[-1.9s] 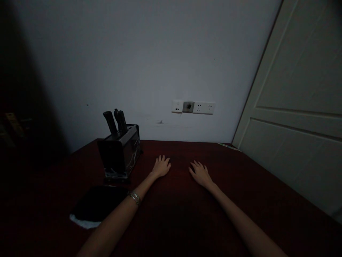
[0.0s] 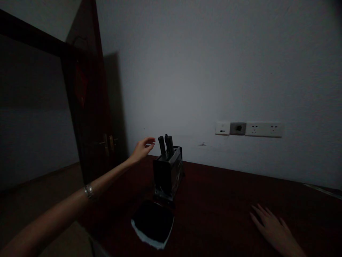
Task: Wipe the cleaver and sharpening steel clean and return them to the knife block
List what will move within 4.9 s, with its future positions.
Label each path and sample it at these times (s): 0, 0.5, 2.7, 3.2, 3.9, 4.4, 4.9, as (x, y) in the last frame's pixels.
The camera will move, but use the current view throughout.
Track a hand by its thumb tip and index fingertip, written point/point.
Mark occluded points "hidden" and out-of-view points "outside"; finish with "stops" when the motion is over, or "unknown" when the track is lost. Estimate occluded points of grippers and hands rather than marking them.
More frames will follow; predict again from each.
steel cleaver with black handle: (164, 154) (163, 153) (163, 154) (162, 152) (160, 145) (160, 138) (158, 132)
left hand: (155, 145)/(156, 141) (162, 147)/(162, 142) (164, 147)/(165, 145) (164, 142)/(165, 141) (163, 129)/(163, 128) (162, 119)/(163, 119) (159, 112)/(159, 112)
right hand: (255, 221)/(251, 212) (261, 230)/(251, 216) (261, 230)/(252, 217) (261, 228)/(252, 216) (264, 230)/(252, 216) stops

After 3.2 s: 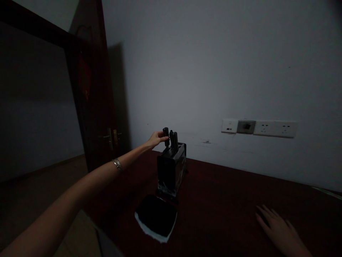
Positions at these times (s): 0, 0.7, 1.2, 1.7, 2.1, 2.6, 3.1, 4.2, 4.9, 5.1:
steel cleaver with black handle: (167, 148) (165, 140) (164, 134) (162, 128) (158, 120) (160, 113) (204, 131) (255, 161) (245, 169) (244, 170)
left hand: (169, 138)/(169, 137) (168, 124)/(168, 123) (168, 115)/(168, 114) (164, 107)/(165, 107) (160, 96)/(160, 96) (165, 83)/(164, 84) (211, 101)/(210, 102) (264, 170)/(265, 163) (250, 195)/(277, 198) (252, 204)/(276, 208)
right hand: (265, 228)/(256, 215) (268, 230)/(256, 215) (270, 230)/(256, 215) (269, 231)/(256, 217) (267, 231)/(256, 217) (266, 207)/(262, 205) (279, 172)/(273, 179) (263, 164)/(244, 171) (251, 170)/(249, 184) (249, 174)/(253, 191)

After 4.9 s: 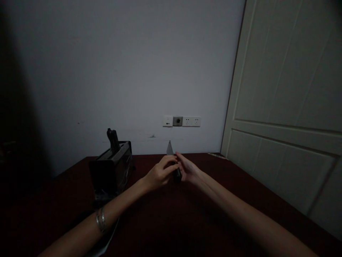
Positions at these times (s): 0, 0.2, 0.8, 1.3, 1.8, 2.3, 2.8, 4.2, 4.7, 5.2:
steel cleaver with black handle: (172, 154) (172, 155) (172, 161) (177, 161) (175, 172) (175, 175) (174, 180) (178, 178) stops
black and white cloth: (99, 236) (99, 236) (99, 236) (99, 236) (93, 238) (117, 209) (160, 148) (178, 169) (171, 165) (174, 166)
left hand: (172, 172)/(183, 168) (173, 178)/(183, 175) (177, 193)/(184, 190) (158, 204)/(166, 206) (94, 254)/(110, 224) (116, 211)/(121, 202) (157, 141)/(159, 138) (179, 171)/(182, 173) (168, 170)/(181, 165) (184, 175)/(183, 161)
right hand: (175, 154)/(174, 164) (174, 157)/(175, 168) (174, 164)/(174, 177) (182, 162)/(179, 173) (182, 174)/(184, 182) (183, 177)/(184, 186) (182, 183)/(181, 192) (186, 179)/(186, 190) (187, 178)/(186, 190) (185, 179)/(184, 193)

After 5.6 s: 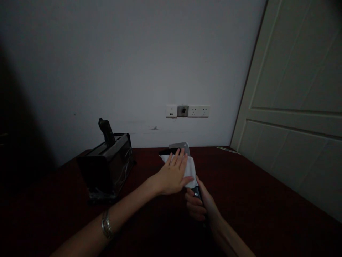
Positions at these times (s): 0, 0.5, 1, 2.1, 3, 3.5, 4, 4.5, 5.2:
steel cleaver with black handle: (186, 175) (185, 176) (185, 176) (182, 181) (185, 180) (184, 181) (183, 182) (182, 185) (180, 181)
black and white cloth: (180, 168) (180, 169) (183, 169) (178, 155) (182, 168) (175, 166) (173, 158) (180, 163) (183, 177)
left hand: (192, 178)/(187, 156) (190, 180)/(189, 158) (194, 181)/(193, 157) (189, 167)/(189, 147) (191, 183)/(193, 159) (183, 183)/(188, 159) (181, 175)/(186, 153) (189, 182)/(193, 158) (184, 198)/(195, 163)
right hand: (195, 179)/(194, 196) (193, 181)/(193, 200) (194, 183)/(194, 201) (193, 186)/(194, 206) (194, 185)/(195, 205) (194, 185)/(196, 207) (193, 185)/(196, 207) (192, 188)/(194, 211) (192, 189)/(192, 211)

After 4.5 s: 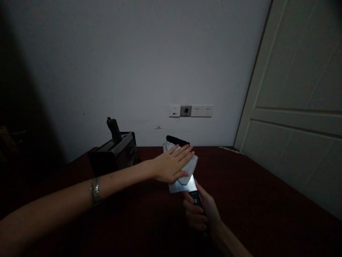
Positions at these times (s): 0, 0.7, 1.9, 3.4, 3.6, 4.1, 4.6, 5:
steel cleaver with black handle: (184, 179) (182, 176) (182, 177) (187, 171) (185, 175) stops
black and white cloth: (182, 159) (184, 172) (184, 156) (183, 170) (178, 156) (181, 158) (186, 161) (186, 159)
left hand: (190, 176)/(195, 155) (185, 191)/(196, 159) (191, 160)/(187, 140) (189, 173)/(187, 152) (183, 159)/(179, 141) (187, 164)/(186, 145) (192, 167)/(191, 147) (192, 165)/(190, 144)

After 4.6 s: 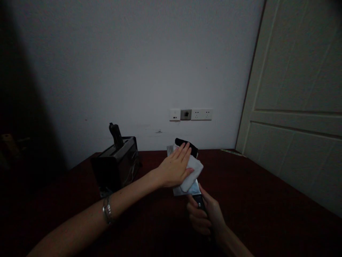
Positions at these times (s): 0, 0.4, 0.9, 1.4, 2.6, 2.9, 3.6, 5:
steel cleaver with black handle: (186, 181) (188, 179) (191, 175) (186, 179) (191, 172) (189, 175) (189, 175) (176, 161)
black and white cloth: (188, 165) (188, 163) (187, 178) (193, 176) (178, 199) (150, 158) (160, 225) (133, 254)
left hand: (194, 171)/(192, 151) (194, 169)/(191, 148) (192, 187)/(192, 163) (195, 180)/(196, 158) (183, 178)/(189, 175) (155, 147)/(157, 150) (172, 190)/(176, 179) (166, 172)/(176, 182)
right hand: (197, 186)/(198, 206) (198, 185)/(199, 205) (202, 183)/(202, 202) (197, 187)/(197, 206) (201, 180)/(202, 195) (198, 181)/(198, 197) (199, 179)/(198, 196) (179, 165)/(172, 178)

